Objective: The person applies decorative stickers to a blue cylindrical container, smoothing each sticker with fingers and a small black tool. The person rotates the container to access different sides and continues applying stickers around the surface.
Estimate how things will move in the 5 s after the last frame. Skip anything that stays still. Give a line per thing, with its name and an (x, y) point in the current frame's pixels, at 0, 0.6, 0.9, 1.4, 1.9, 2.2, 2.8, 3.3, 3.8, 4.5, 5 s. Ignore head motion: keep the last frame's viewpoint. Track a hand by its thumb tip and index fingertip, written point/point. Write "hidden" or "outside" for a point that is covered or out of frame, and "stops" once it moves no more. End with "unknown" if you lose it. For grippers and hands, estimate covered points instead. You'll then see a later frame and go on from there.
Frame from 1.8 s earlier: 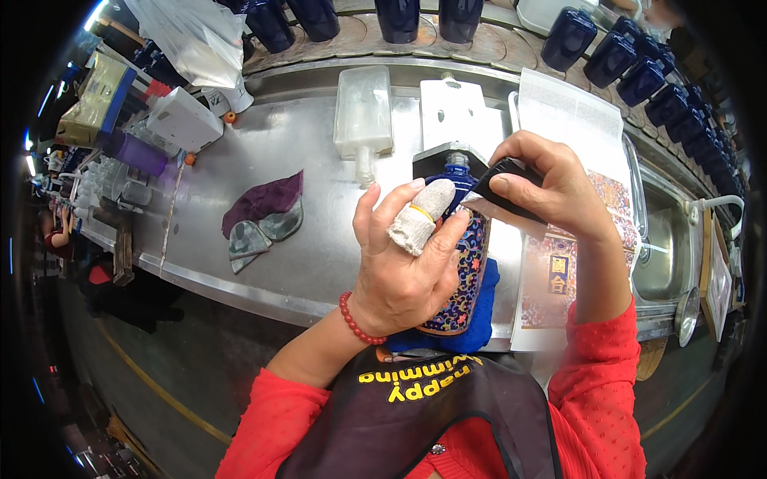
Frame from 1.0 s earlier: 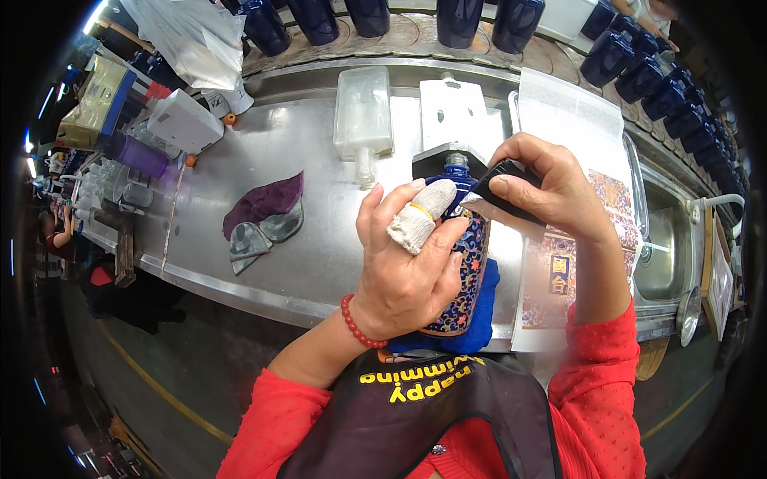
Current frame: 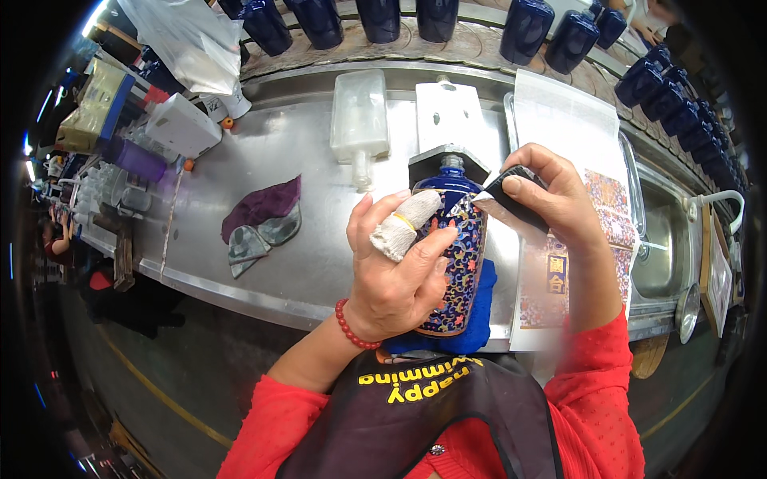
left hand: (430, 259)/(450, 230) (450, 273)/(460, 239) (457, 257)/(454, 212) (437, 209)/(447, 177) (445, 210)/(450, 181) (446, 212)/(451, 186) (441, 225)/(464, 198) (443, 235)/(461, 204) (448, 239)/(464, 204) (440, 250)/(458, 219) (423, 246)/(434, 207)
right hand: (504, 185)/(503, 178) (488, 179)/(489, 172) (500, 176)/(500, 168) (505, 173)/(503, 163) (503, 174)/(501, 165) (499, 173)/(501, 164) (493, 174)/(494, 165) (492, 175)/(495, 166) (492, 175)/(494, 167) (502, 175)/(503, 167) (489, 178)/(491, 169)

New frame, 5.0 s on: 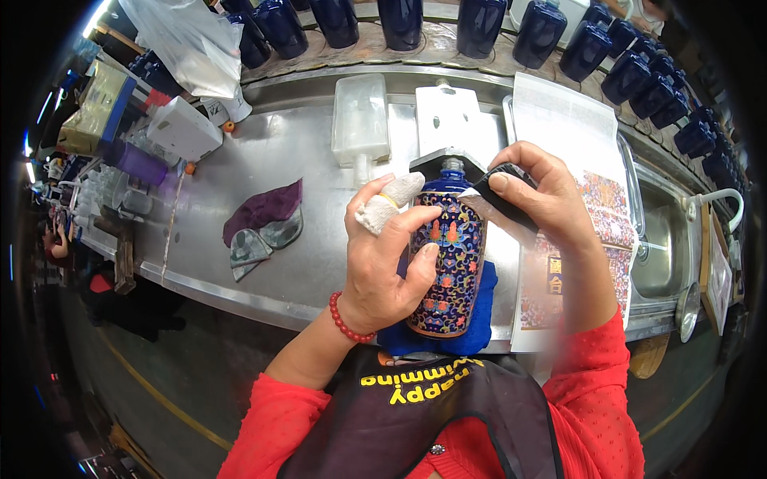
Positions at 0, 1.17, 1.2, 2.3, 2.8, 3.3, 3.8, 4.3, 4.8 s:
left hand: (425, 249)/(436, 210) (450, 277)/(434, 206) (451, 277)/(435, 207) (453, 313)/(436, 222) (454, 313)/(437, 221) (451, 326)/(438, 234) (444, 339)/(434, 247) (441, 359)/(435, 272) (440, 375)/(442, 316)
right hand: (489, 181)/(490, 172) (498, 248)/(463, 208) (498, 248)/(462, 208) (496, 264)/(458, 227) (500, 268)/(462, 227) (497, 281)/(459, 242) (493, 295)/(455, 261) (494, 302)/(457, 270) (502, 299)/(485, 268)

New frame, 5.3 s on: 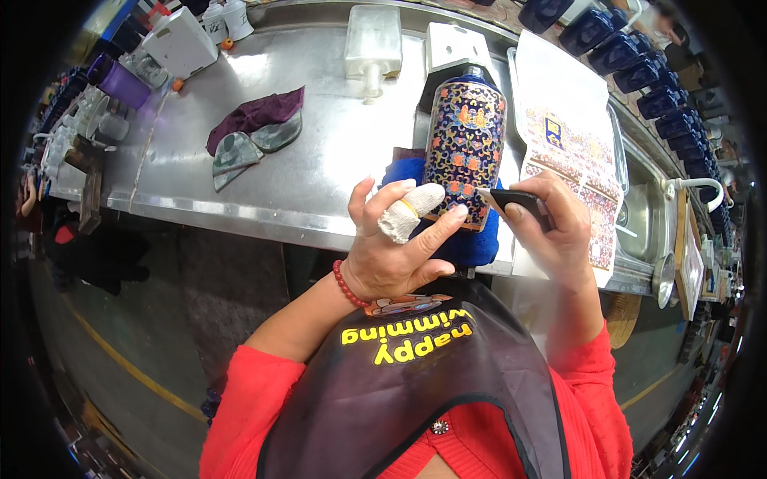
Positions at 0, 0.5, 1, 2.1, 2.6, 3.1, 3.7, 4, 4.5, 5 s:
small black squeegee: (515, 206) (511, 209) (509, 210) (519, 196) hidden hidden (460, 248) (487, 228) (488, 245) (499, 216)
left hand: (454, 270)/(453, 215) (463, 260)/(456, 209) (466, 259)/(455, 207) (450, 251)/(440, 198) (445, 252)/(439, 200) (448, 263)/(452, 213) (435, 257)/(431, 206) (444, 253)/(436, 196) (454, 231)/(434, 159) (450, 280)/(455, 228)
right hand: (510, 208)/(514, 193) (511, 208)/(514, 192) (510, 210)/(513, 195) (516, 205)/(516, 184) (501, 242)/(469, 212) (511, 229)/(493, 194) (484, 261)/(477, 246) (496, 245)/(493, 234) (487, 257)/(498, 247) (498, 214)/(506, 206)

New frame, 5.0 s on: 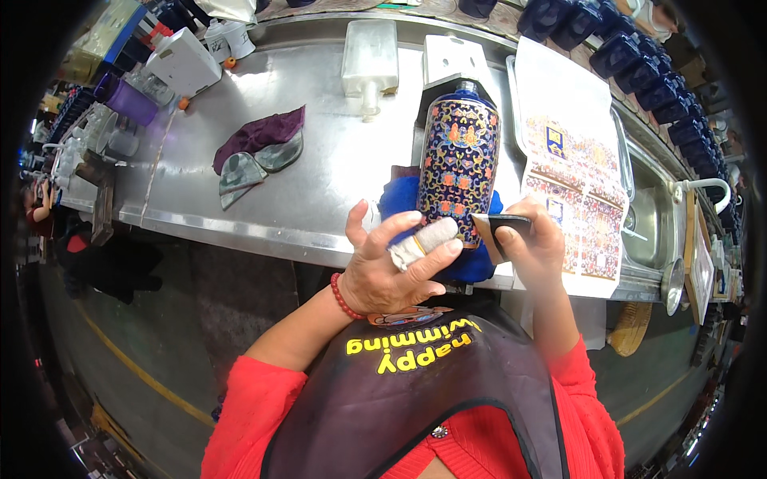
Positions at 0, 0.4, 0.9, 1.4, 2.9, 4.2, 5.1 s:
small black squeegee: (497, 231) (498, 231) (498, 232) (484, 197) (489, 145) hidden (513, 134)
left hand: (447, 296)/(452, 245) (447, 269)/(442, 212) (445, 294)/(454, 235) (447, 280)/(453, 233) (459, 273)/(466, 213) (457, 192)/(431, 112) (482, 190)/(453, 106)
right hand: (496, 230)/(504, 221) (494, 228)/(504, 220) (495, 229)/(504, 219) (483, 195)/(484, 182) (482, 150)/(483, 146) (516, 148)/(485, 107) (521, 152)/(509, 111)

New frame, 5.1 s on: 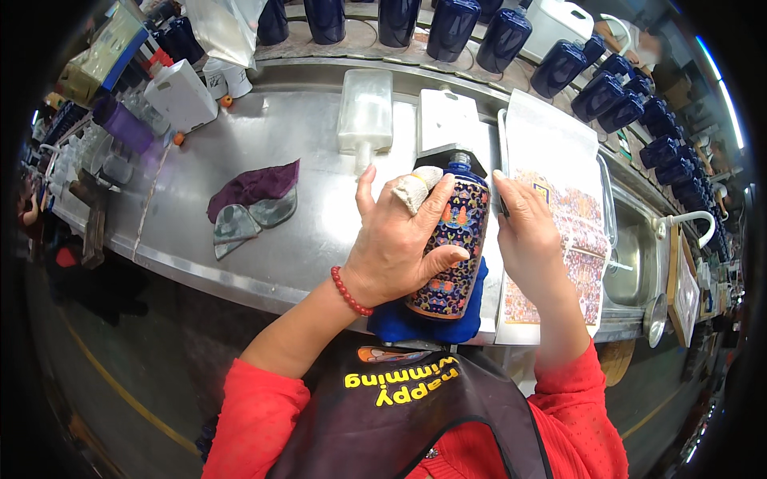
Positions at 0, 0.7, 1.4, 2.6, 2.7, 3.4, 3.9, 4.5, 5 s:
small black squeegee: (502, 204) (453, 264) hidden (447, 324) (481, 261) (446, 349) (475, 285) (513, 175) (440, 316)
left hand: (470, 265)/(447, 178) (430, 313)/(414, 246) (434, 309)/(407, 241) (438, 310)/(406, 236) (438, 310)/(405, 236) (440, 314)/(400, 233) (441, 313)/(405, 242) (437, 309)/(407, 241) (440, 306)/(411, 236)
right hand: (509, 218)/(500, 182) (468, 288)/(456, 282) (458, 299)/(447, 297) (471, 326)/(466, 322) (487, 279)/(483, 267) (467, 342)/(458, 346) (475, 189)/(486, 191) (487, 205)/(486, 187) (462, 326)/(453, 325)

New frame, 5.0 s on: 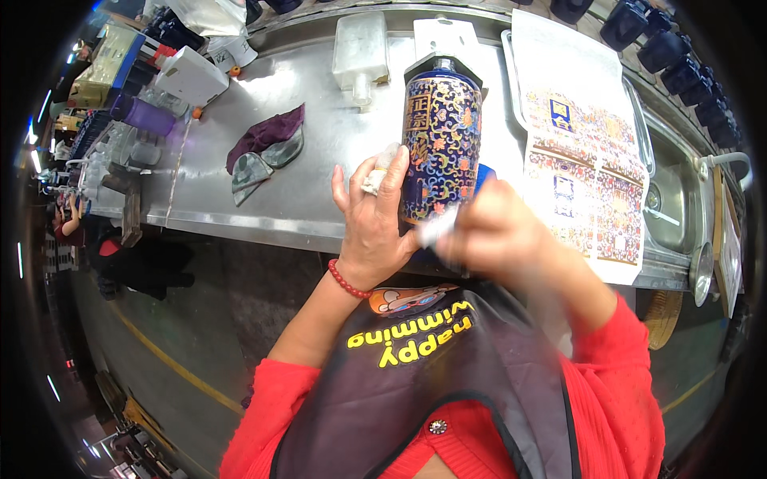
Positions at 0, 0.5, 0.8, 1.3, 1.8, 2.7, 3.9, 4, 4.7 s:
small black squeegee: (440, 230) (489, 211) (487, 217) (460, 237) (508, 110) hidden hidden hidden hidden
left hand: (447, 226)/(403, 149) (438, 230)/(393, 152) (428, 227)/(390, 162) (424, 219)/(389, 160) (440, 185)/(432, 107) (454, 148)/(438, 91) (457, 152)/(436, 88) (458, 155)/(434, 88) (461, 165)/(434, 92)
right hand: (468, 244)/(453, 239) (488, 237)/(484, 214) (480, 230)/(484, 212) (481, 248)/(467, 238) (504, 99)/(506, 97) (495, 135)/(459, 96) (495, 134)/(464, 90) (495, 134)/(465, 90) (494, 137)/(458, 92)

